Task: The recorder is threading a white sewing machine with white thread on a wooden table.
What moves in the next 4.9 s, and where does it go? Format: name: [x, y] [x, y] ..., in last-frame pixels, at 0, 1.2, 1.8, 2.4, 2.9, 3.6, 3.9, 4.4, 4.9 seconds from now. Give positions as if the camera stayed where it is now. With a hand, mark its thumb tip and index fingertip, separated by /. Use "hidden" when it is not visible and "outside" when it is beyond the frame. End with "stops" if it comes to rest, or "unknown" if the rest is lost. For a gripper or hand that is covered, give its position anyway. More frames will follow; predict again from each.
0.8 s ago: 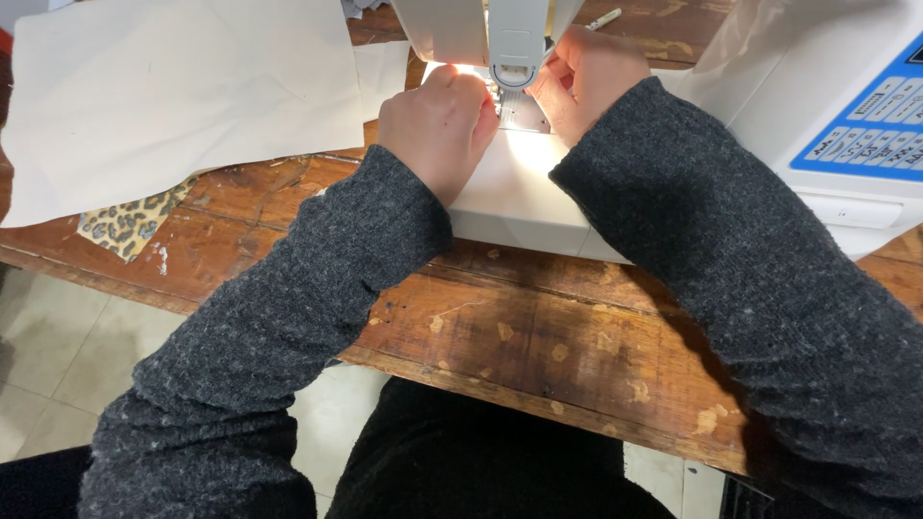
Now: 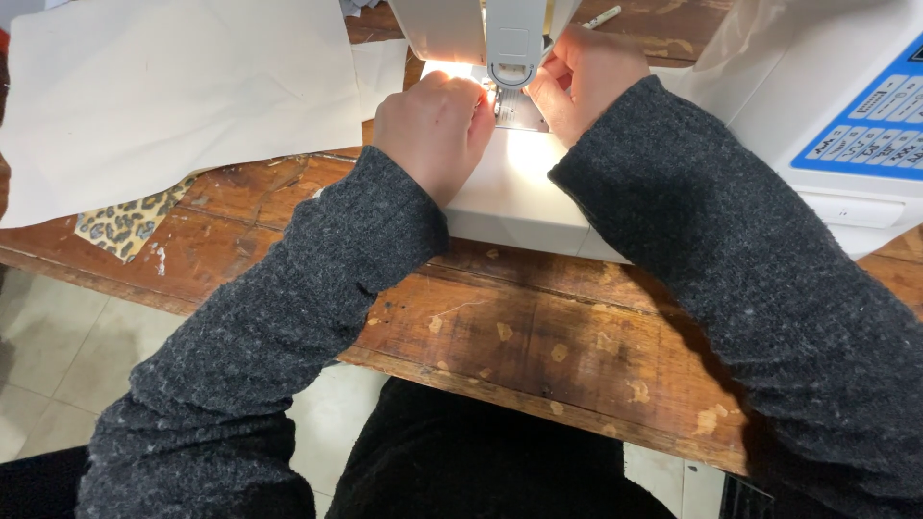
white sewing thread: [511, 91] [508, 90] [515, 81] [518, 77] [507, 95] [492, 97] [513, 81] [536, 85] [518, 92]
left hand: [483, 108]/[465, 117] [483, 101]/[468, 103] [490, 98]/[467, 114] [494, 94]/[466, 108] [487, 105]/[468, 107] [479, 111]/[478, 91] [454, 118]/[453, 94] [444, 97]/[438, 84] [435, 110]/[442, 88]
right hand: [532, 79]/[539, 70] [531, 78]/[544, 72] [540, 81]/[544, 73] [541, 77]/[543, 66] [518, 92]/[532, 74] [504, 99]/[523, 83] [526, 79]/[539, 55] outside/[632, 8] [559, 77]/[575, 76]

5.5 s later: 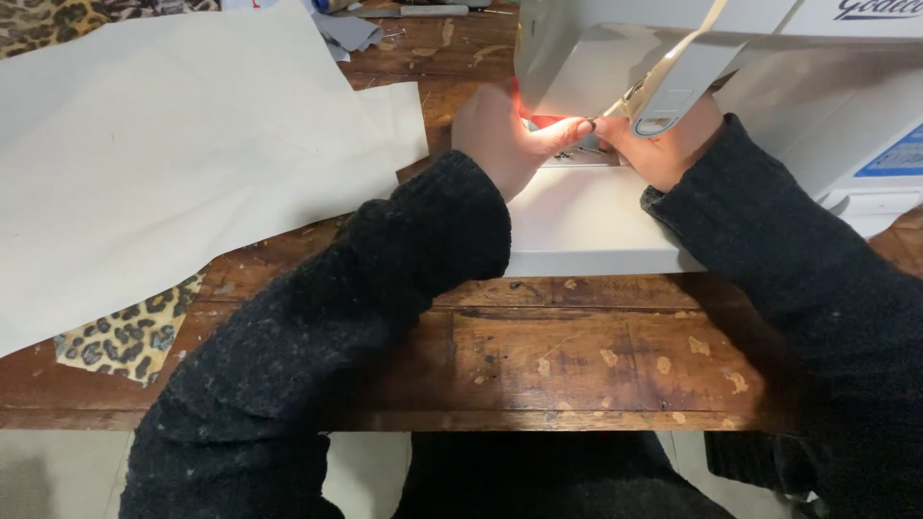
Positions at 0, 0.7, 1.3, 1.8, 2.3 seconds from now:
white sewing thread: [594, 127] [578, 142] [590, 125] [588, 125] [585, 141]
left hand: [585, 128]/[567, 114] [568, 140]/[550, 141] [540, 153]/[523, 129] [533, 163]/[526, 135] [554, 176]/[546, 138]
right hand: [600, 130]/[607, 115] [593, 149]/[593, 134] [638, 84]/[628, 97] [655, 89]/[658, 103] [638, 121]/[660, 140]

